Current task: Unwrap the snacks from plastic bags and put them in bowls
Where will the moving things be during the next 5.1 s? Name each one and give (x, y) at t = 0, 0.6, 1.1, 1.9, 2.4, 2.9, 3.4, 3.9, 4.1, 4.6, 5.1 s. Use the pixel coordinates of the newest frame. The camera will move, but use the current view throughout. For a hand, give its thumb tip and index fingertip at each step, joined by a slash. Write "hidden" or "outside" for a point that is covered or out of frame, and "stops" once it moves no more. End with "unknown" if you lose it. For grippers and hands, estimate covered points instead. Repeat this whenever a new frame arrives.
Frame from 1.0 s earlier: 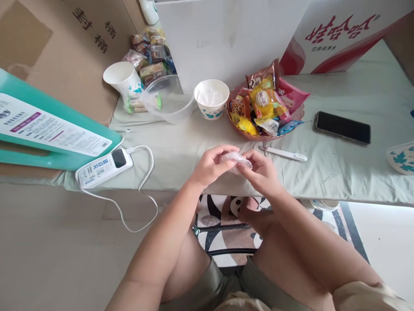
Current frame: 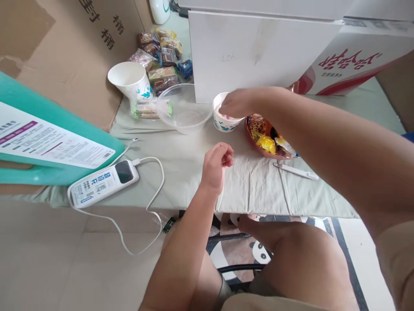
folded clear plastic wrap: (224, 113) (237, 107) (235, 104) (365, 99) (381, 105) hidden hidden hidden hidden hidden hidden
white paper bowl with teal print: (226, 115) (226, 115) (226, 106) (344, 101) (361, 109) (386, 99) (386, 94) stops
red bowl full of snacks: (269, 138) (290, 124) (308, 130) outside (404, 82) (399, 65) (399, 65) (399, 65) hidden hidden hidden
clear plastic bowl: (184, 108) (184, 108) (184, 108) (184, 108) (184, 108) (184, 108) (184, 108) (184, 108) (192, 115) (223, 126) (223, 126)
white paper bowl with teal print: (130, 81) (130, 81) (130, 81) (130, 81) (130, 81) (130, 81) (130, 81) (130, 81) (130, 81) (130, 81) (121, 63)
left hand: (228, 145)/(229, 154) (237, 146)/(231, 140) (234, 124)/(236, 115) (342, 114)/(338, 120) (356, 114)/(351, 119) (374, 103)/(388, 94) (344, 118)/(347, 121) (216, 157)/(218, 162) (207, 151)/(209, 159) (182, 145)/(181, 148) (173, 148)/(169, 152)
right hand: (229, 98)/(229, 103) (291, 147)/(292, 146) (309, 158)/(308, 152) (402, 113)/(399, 109) (394, 98)/(390, 98) outside (346, 95)/(338, 92) (202, 129)/(188, 123) (213, 129)/(207, 134) (195, 117)/(180, 117) (139, 78)/(143, 85)

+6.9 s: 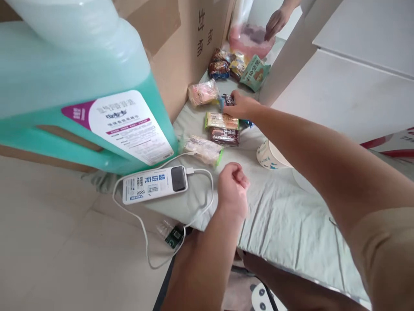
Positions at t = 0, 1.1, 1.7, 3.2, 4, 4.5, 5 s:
green-edged cracker packets: (203, 150) (330, 187) (335, 220) (321, 196) (311, 220) (314, 221) (326, 227)
large clear plastic wrap: (203, 150) (342, 189) (335, 220) (317, 197) (304, 211) (307, 214) (324, 225)
white utility knife: (348, 229) (348, 229) (348, 229) (347, 233) (392, 240) stops
left hand: (239, 167)/(237, 170) (289, 172)/(295, 181) (350, 231)/(346, 207) (333, 207)/(303, 189) (299, 194)/(296, 193) (273, 189)/(278, 190) (298, 216)/(304, 206)
right hand: (222, 111)/(229, 100) (320, 209)/(359, 173) (343, 239)/(346, 208) (350, 239)/(347, 252) (333, 239)/(321, 220) (352, 242)/(355, 246) (361, 241)/(354, 229)

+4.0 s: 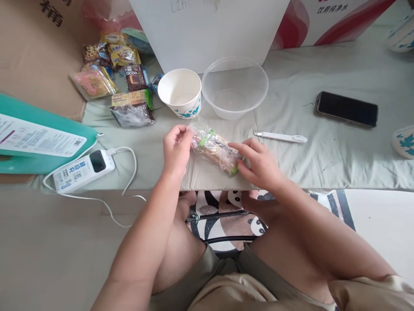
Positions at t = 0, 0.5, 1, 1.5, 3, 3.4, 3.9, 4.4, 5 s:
green-edged cracker packets: (217, 151) (218, 150) (220, 151) (220, 151) (283, 74) (241, 71) (236, 89) stops
large clear plastic wrap: (208, 146) (210, 147) (219, 150) (218, 156) (200, 153) (201, 155) (200, 158) (224, 151) (217, 148)
left hand: (195, 132)/(193, 133) (174, 138)/(175, 137) (192, 152)/(192, 141) (199, 138)/(198, 147) (173, 130)/(170, 135) (179, 133)/(179, 138) (189, 139)/(185, 145) (181, 121)/(183, 124) (192, 141)/(182, 113)
right hand: (240, 159)/(224, 148) (255, 155)/(254, 157) (256, 150)/(247, 142) (247, 157)/(243, 149) (258, 112)/(272, 74) (242, 84)/(242, 65) (219, 163)/(218, 129) (255, 139)/(252, 147) (236, 178)/(247, 124)

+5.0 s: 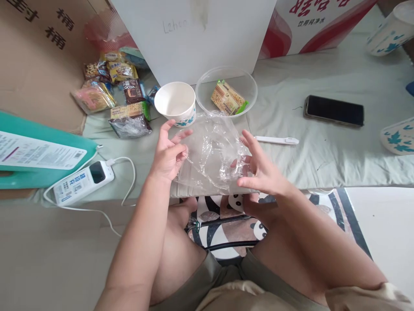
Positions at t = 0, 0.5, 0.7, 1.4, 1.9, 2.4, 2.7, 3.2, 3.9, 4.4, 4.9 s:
large clear plastic wrap: (212, 154) (222, 146) (220, 152) (214, 151) (224, 151) (217, 148) (221, 144) (220, 171) (239, 153) (230, 143) (225, 164)
left hand: (188, 149)/(178, 122) (178, 140)/(185, 138) (188, 140)/(184, 145) (176, 140)/(174, 136) (170, 155)/(169, 155) (162, 131)/(163, 144) (175, 152)/(169, 133) (170, 164)/(180, 139) (185, 136)/(201, 139) (212, 150)/(213, 153) unknown
right hand: (232, 183)/(239, 130) (264, 132)/(257, 134) (257, 134)/(253, 136) (255, 144)/(247, 138) (271, 140)/(275, 148) (267, 148)/(279, 154) (271, 150)/(274, 153) (263, 140)/(261, 135) (255, 138)/(245, 140) (247, 140)/(242, 145) (239, 156)/(237, 133)

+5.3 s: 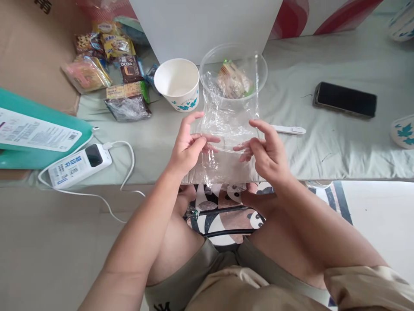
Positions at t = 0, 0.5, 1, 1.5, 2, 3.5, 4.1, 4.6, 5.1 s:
large clear plastic wrap: (230, 130) (220, 146) (222, 162) (226, 150) (224, 149) hidden hidden (177, 83) (177, 83)
dark brown snack packet: (129, 108) (129, 108) (129, 108) (129, 108) (129, 108) (129, 108) (107, 111) (227, 134) (219, 129)
crinkled clear plastic wrap: (129, 108) (129, 108) (129, 108) (129, 108) (129, 108) (129, 108) (109, 113) (227, 134) (221, 129)
left hand: (211, 139)/(204, 117) (207, 149)/(213, 145) (205, 135)/(202, 143) (219, 147)/(215, 141) (205, 139)/(202, 144) (173, 126)/(169, 134) unknown
right hand: (250, 139)/(243, 124) (238, 150)/(232, 148) (245, 144)/(247, 149) (240, 144)/(240, 143) (243, 143)/(243, 143) unknown

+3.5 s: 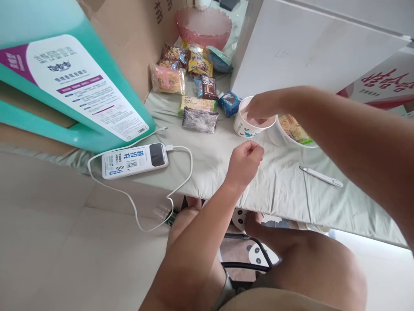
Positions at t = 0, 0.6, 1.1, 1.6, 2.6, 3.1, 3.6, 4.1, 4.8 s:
white utility knife: (322, 176) (322, 176) (322, 176) (320, 174) (305, 186) (320, 173) (350, 180) stops
dark brown snack packet: (200, 120) (195, 116) (296, 169) (281, 160) (278, 149) (275, 162) (286, 180) (282, 183) (288, 179)
crinkled clear plastic wrap: (200, 120) (195, 118) (296, 169) (284, 161) (283, 151) (278, 163) (290, 178) (288, 181) (294, 177)

